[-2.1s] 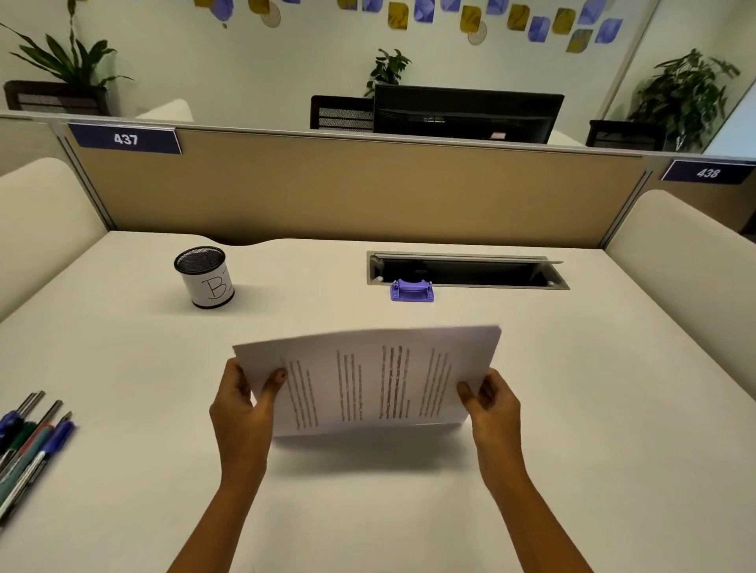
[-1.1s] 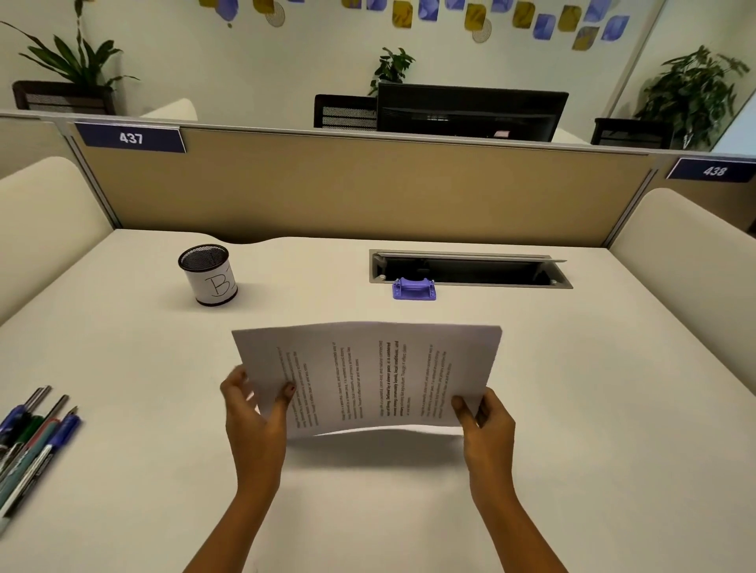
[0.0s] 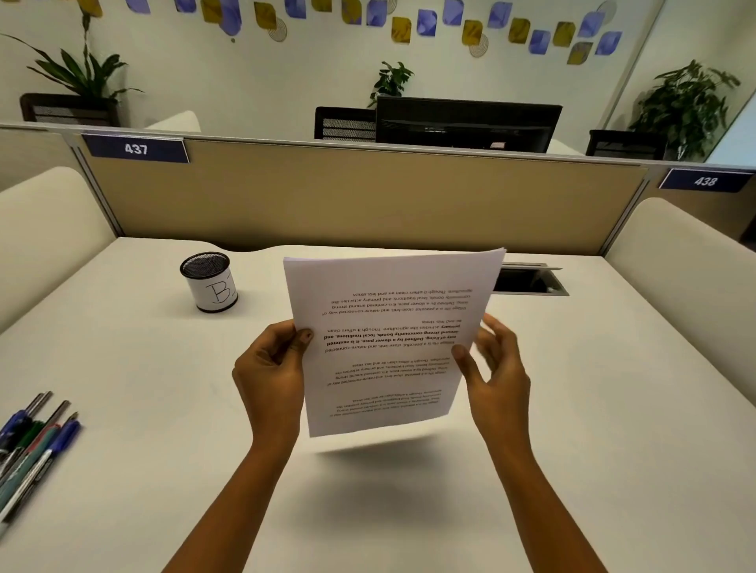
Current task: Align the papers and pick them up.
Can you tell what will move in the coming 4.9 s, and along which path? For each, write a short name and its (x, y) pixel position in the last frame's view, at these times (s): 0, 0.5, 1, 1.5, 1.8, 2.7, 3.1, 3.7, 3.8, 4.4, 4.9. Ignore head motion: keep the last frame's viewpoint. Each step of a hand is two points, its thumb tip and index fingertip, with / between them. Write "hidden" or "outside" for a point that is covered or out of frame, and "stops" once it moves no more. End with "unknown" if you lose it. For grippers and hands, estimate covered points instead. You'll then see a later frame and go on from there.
stack of printed white papers: (384, 343) (388, 358) (392, 363) (391, 356) (388, 361) (395, 376) (390, 392) (393, 397) (392, 405) (387, 405) (383, 355)
left hand: (307, 331)/(310, 323) (312, 360)/(318, 356) (313, 375)/(323, 372) (292, 357)/(256, 336) (306, 354)/(254, 310) (292, 371)/(299, 362) (293, 403)/(295, 390) (293, 406)/(289, 389) (295, 410)/(289, 390) (283, 416)/(289, 410) (307, 409)/(304, 399)
right hand: (453, 350)/(475, 319) (453, 381)/(454, 380) (453, 400)/(454, 397) (473, 374)/(463, 370) (462, 355)/(467, 345) (492, 381)/(495, 371) (475, 421)/(479, 409) (476, 419)/(484, 401) (474, 424)/(482, 407) (476, 423)/(481, 414) (452, 413)/(461, 401)

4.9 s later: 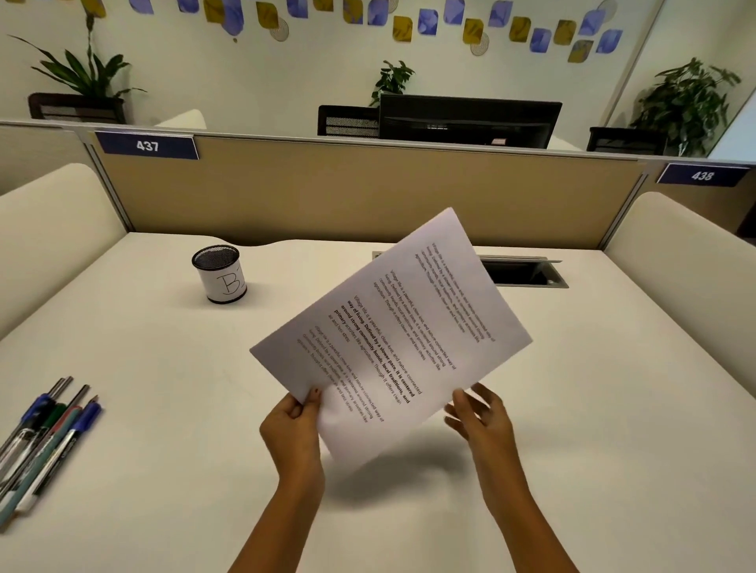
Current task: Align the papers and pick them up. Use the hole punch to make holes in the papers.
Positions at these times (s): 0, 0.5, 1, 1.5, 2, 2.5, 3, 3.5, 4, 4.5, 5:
stack of printed white papers: (390, 339) (419, 339) (470, 373) (479, 401) (467, 403) (467, 398) (471, 401) (473, 398) (471, 392) (439, 401) (431, 401)
purple hole punch: (416, 288) (416, 288) (416, 288) (416, 288) (416, 288) (426, 289) (427, 307) (373, 396) (370, 403) stops
left hand: (319, 390)/(315, 380) (346, 413)/(353, 403) (305, 442)/(322, 422) (386, 339)/(386, 343) (420, 274)/(421, 290) (425, 280)/(421, 287) (415, 302)/(419, 307) (368, 380)/(372, 388) (368, 388)/(360, 386) stops
right hand: (456, 392)/(464, 383) (463, 377)/(458, 373) (523, 387)/(516, 390) (526, 394)/(531, 405) (524, 395)/(530, 395) (526, 391)/(525, 398) (526, 392)/(527, 397) (527, 394)/(528, 399) (527, 395)/(524, 391) (496, 402)/(493, 398) (487, 402)/(482, 401)

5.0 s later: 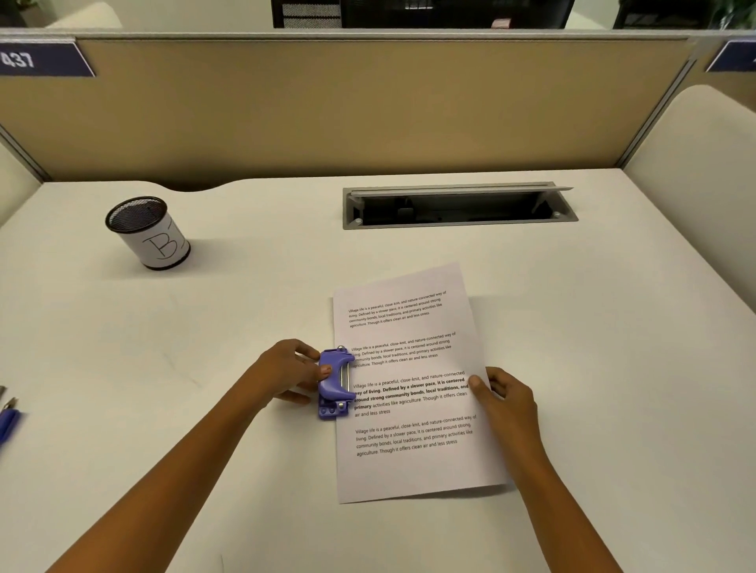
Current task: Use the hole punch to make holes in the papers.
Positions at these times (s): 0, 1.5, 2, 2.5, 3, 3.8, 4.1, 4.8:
stack of printed white papers: (409, 377) (408, 380) (409, 381) (410, 381) (442, 358) (392, 393) (384, 417) (370, 381)
left hand: (333, 371)/(321, 361) (322, 376)/(310, 373) (324, 377)/(311, 374) (328, 375)/(294, 360) (310, 356)/(304, 363) (295, 410)/(303, 410) (284, 435)/(276, 437) (251, 440)/(206, 403)
right hand: (474, 377)/(468, 374) (467, 380)/(464, 373) (466, 381)/(463, 375) (469, 379)/(466, 374) (508, 372)/(505, 363) (470, 422)/(469, 417) (465, 438)/(467, 430) (461, 434)/(461, 446)

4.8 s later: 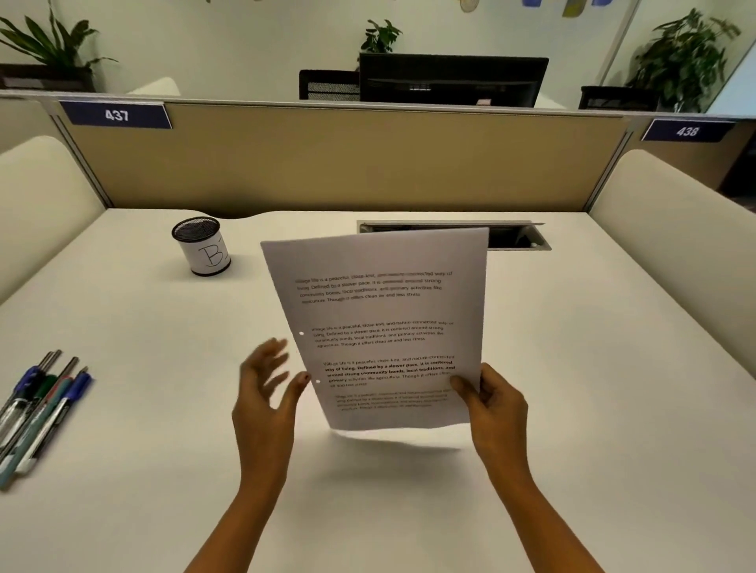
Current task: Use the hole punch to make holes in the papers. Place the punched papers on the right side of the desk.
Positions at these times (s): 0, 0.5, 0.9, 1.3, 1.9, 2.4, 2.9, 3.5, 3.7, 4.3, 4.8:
stack of printed white papers: (387, 334) (360, 321) (369, 369) (371, 372) (371, 378) (431, 326) (507, 302) (525, 313) (530, 313) (539, 310) (538, 298)
left hand: (300, 370)/(271, 339) (252, 339)/(186, 303) (274, 368)/(265, 355) (276, 377)/(269, 361) (286, 391)/(272, 372) (296, 391)/(294, 364) (415, 395)/(407, 361) (426, 365)/(419, 334) (429, 366)/(421, 334) (429, 367)/(421, 337) (416, 343)/(411, 323)
right hand: (455, 374)/(455, 378) (450, 314)/(446, 313) (414, 351)/(406, 328) (403, 358)/(396, 335) (403, 353)/(397, 344) (484, 270)/(482, 278) (571, 296)/(568, 302) (579, 316)/(578, 322) (582, 306)/(587, 306) (592, 307)/(599, 299) (546, 300)/(557, 281)

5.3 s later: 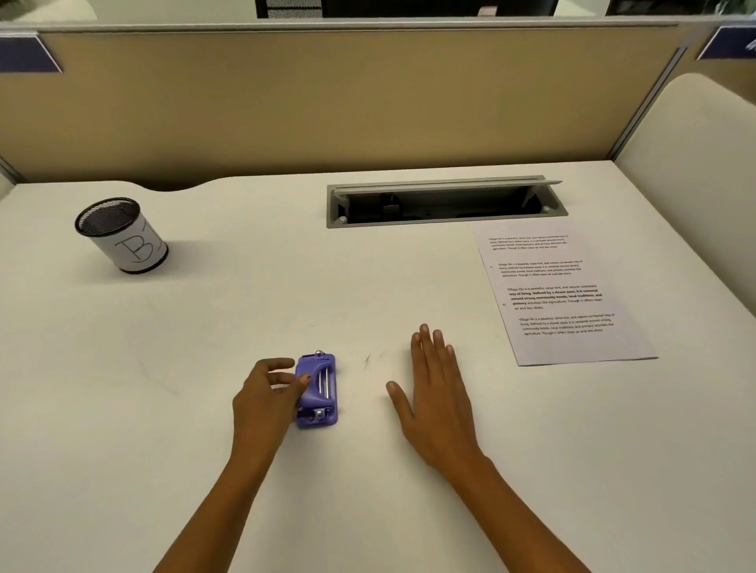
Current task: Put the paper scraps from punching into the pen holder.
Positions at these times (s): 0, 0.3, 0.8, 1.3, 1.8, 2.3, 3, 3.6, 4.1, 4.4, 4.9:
purple hole punch: (317, 389) (318, 389) (270, 400) (258, 412) stops
tiny paper scraps: hidden hidden (324, 360) (324, 360) (324, 360) (324, 360) (340, 341) (343, 351) (346, 358) (330, 330) (177, 208)
left hand: (305, 374)/(292, 363) (304, 376)/(301, 371) (252, 388)/(252, 378) (235, 395)/(235, 390) (197, 386)/(175, 361) (189, 393)/(175, 363) (187, 392)/(177, 363) (186, 392)/(176, 362) (187, 392)/(177, 363) (185, 390)/(176, 362) (184, 383)/(177, 354)
right hand: (394, 379)/(421, 333) (386, 390)/(415, 344) (385, 391)/(414, 345) (385, 391)/(414, 345) (343, 361)/(341, 351) (321, 359)/(322, 355) (350, 337)/(346, 333) (325, 352)/(330, 352) (351, 350)/(353, 346) (328, 325)/(325, 327) (187, 203)/(174, 209)

